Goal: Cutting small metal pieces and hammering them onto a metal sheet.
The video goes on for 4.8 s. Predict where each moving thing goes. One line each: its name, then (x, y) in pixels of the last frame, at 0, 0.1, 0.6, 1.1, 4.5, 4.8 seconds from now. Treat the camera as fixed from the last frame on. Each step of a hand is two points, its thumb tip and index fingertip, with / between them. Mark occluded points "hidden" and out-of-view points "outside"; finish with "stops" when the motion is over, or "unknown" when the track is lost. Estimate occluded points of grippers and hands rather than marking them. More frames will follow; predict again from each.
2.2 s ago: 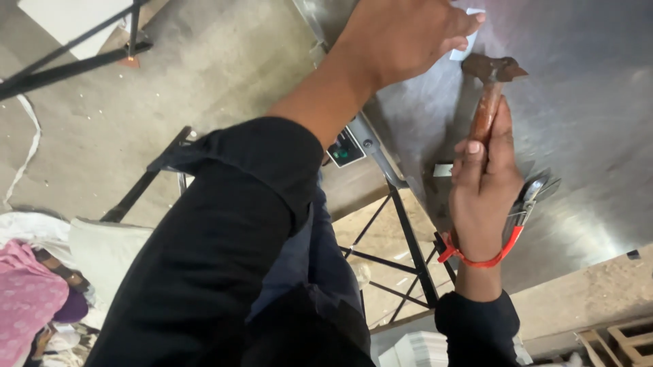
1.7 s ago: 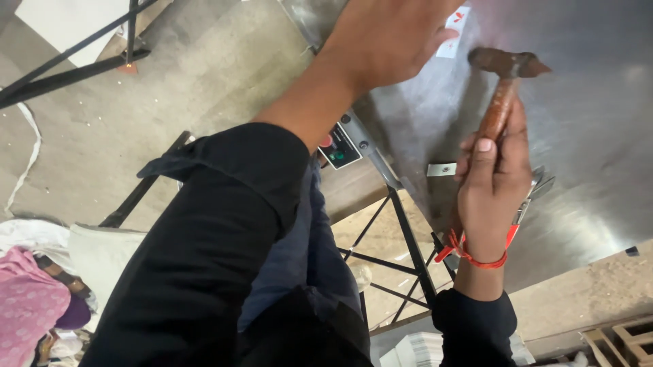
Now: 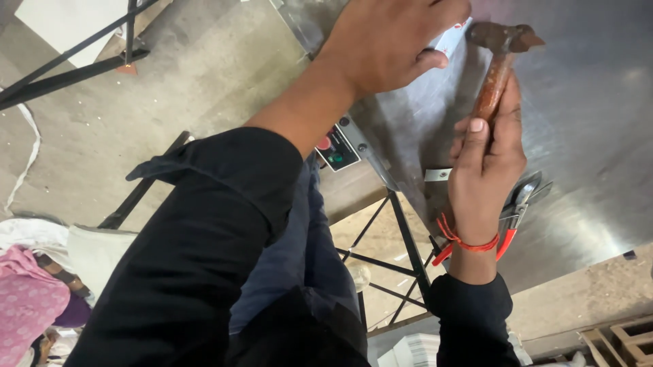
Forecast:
wooden-handled hammer: (493, 88) (494, 83) (502, 69) (496, 66) (491, 113) (486, 102)
left hand: (447, 63)/(454, 15) (449, 64)/(453, 17) (446, 63)/(453, 21) (443, 66)/(456, 19) (453, 44)/(433, 36) (447, 42)/(442, 35)
right hand: (480, 117)/(509, 79) (481, 116)/(509, 76) (488, 99)/(519, 57) (484, 94)/(517, 56) (480, 137)/(505, 102) (478, 134)/(503, 95)

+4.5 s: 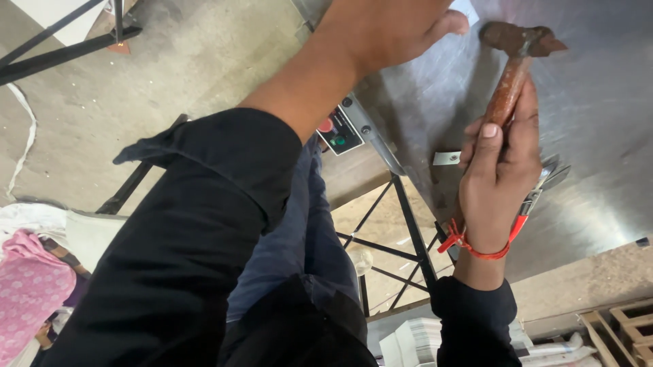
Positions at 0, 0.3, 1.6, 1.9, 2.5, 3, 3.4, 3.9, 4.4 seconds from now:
wooden-handled hammer: (506, 94) (501, 82) (505, 99) (482, 102) (506, 123) (494, 118) (477, 98) (455, 201) (381, 234)
wider metal plate with red logo and star mark: (465, 12) (464, 21) (459, 14) (458, 19) (458, 31) (453, 32) (453, 32) (450, 44) (453, 48)
left hand: (464, 18)/(442, 10) (458, 16)/(452, 9) outside unknown
right hand: (493, 121)/(522, 82) (490, 118)/(520, 75) (489, 128)/(519, 87) (471, 133)/(501, 86) (490, 149)/(523, 103) (480, 145)/(508, 98) (466, 130)/(496, 80) (448, 214)/(467, 177) (380, 251)/(389, 217)

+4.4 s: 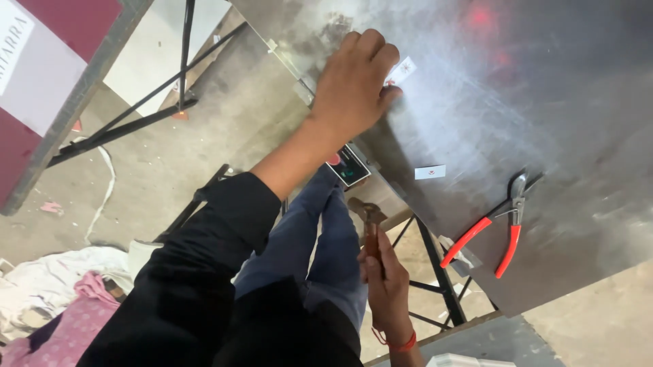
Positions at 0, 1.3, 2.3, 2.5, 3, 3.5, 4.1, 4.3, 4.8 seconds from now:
wooden-handled hammer: (371, 243) (408, 223) (451, 177) (466, 190) (513, 158) (481, 200) (482, 164) (478, 159) (470, 153)
wider metal plate with red logo and star mark: (400, 72) (387, 108) (404, 100) (403, 91) (388, 96) (352, 87) stops
narrow metal strip with round red mark: (430, 172) (430, 172) (430, 172) (430, 172) (430, 172) (424, 165) (443, 115) stops
left hand: (395, 94)/(393, 62) (379, 121)/(382, 114) (399, 113)/(399, 93) (389, 107)/(394, 88) (379, 91)/(364, 84) (416, 175)/(416, 157) (403, 145)/(425, 120) stops
right hand: (372, 259)/(377, 226) (408, 233)/(412, 202) (442, 193)/(460, 155) (458, 206)/(480, 170) (503, 178)/(526, 149) (474, 214)/(491, 186) (475, 183)/(489, 148) (471, 179)/(483, 144) (466, 171)/(480, 138)

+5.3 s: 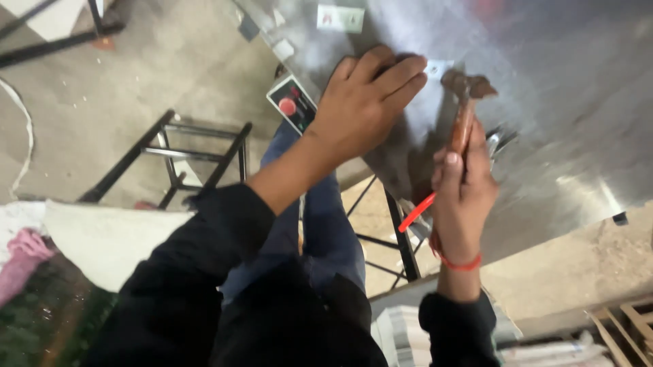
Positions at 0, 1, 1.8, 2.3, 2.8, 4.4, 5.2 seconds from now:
wooden-handled hammer: (461, 131) (477, 125) (476, 91) (479, 103) (474, 106) (477, 99) (478, 96)
narrow metal strip with round red mark: (437, 69) (439, 61) (440, 52) (448, 50) (451, 39) (442, 53) (438, 64)
left hand: (401, 97)/(426, 70) (424, 83)/(448, 31) (437, 80)/(443, 6) (439, 74)/(439, 35) (441, 73)/(441, 32) (440, 77)/(445, 10) unknown
right hand: (457, 150)/(470, 114) (469, 145)/(483, 114) (471, 116)/(485, 81) (473, 127)/(488, 91) (467, 132)/(477, 99) (469, 125)/(479, 93) (470, 118)/(484, 88)

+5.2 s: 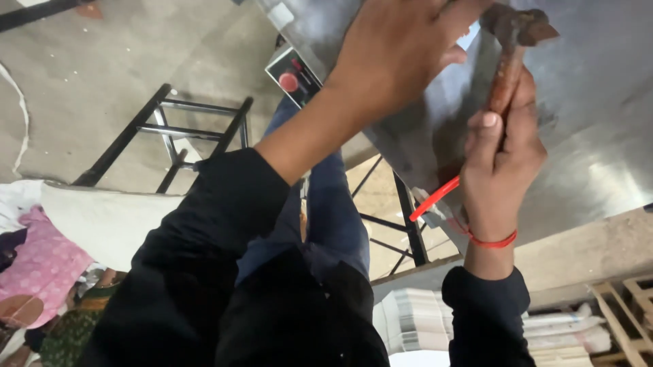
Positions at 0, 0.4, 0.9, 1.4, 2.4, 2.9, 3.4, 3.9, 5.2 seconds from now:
wooden-handled hammer: (504, 86) (488, 113) (481, 111) (503, 94) (498, 106) (508, 132) (510, 114) (499, 96) (517, 121)
narrow metal strip with round red mark: (458, 47) (456, 54) (476, 23) (466, 35) (470, 33) (461, 60) (468, 43) (465, 49) (471, 56)
right hand: (494, 110)/(511, 76) (479, 136)/(496, 101) (477, 138)/(490, 103) (497, 119)/(513, 82) (489, 126)/(503, 89) (496, 154)/(509, 122) (498, 137)/(514, 104) (498, 123)/(518, 85) (502, 141)/(522, 108)

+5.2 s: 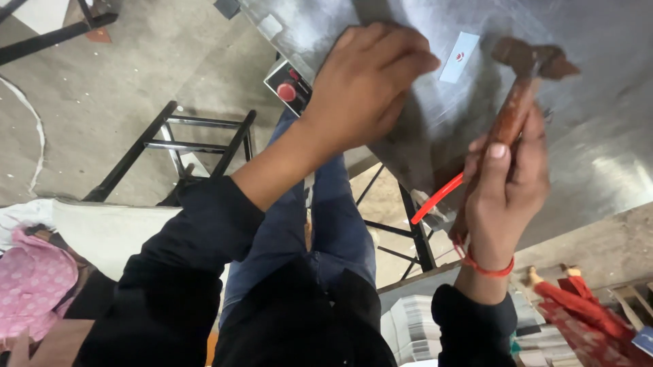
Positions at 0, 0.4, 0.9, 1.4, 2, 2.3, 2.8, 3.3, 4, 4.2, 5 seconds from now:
wooden-handled hammer: (509, 120) (483, 133) (463, 125) (503, 150) (492, 104) (481, 101) (500, 134) (473, 139) (517, 144) (513, 140) (481, 122)
narrow metal strip with round red mark: (459, 57) (464, 55) (465, 44) (460, 58) (455, 61) (447, 62) (451, 65) (458, 59) (453, 66) (452, 64) (444, 67)
left hand: (399, 85)/(433, 65) (431, 56)/(462, 41) (434, 56)/(460, 37) (431, 62)/(461, 20) (454, 93)/(463, 20) (451, 96)/(460, 12) (425, 62)/(464, 32) (424, 63)/(462, 39) (441, 88)/(462, 36) (426, 70)/(466, 38) (437, 92)/(443, 37)
right hand: (495, 140)/(513, 107) (475, 158)/(490, 118) (455, 152)/(466, 108) (490, 165)/(502, 134) (493, 128)/(512, 92) (479, 126)/(492, 90) (491, 155)/(505, 117) (466, 161)/(476, 122) (507, 156)/(519, 126) (503, 155)/(517, 124) (472, 144)/(485, 107)

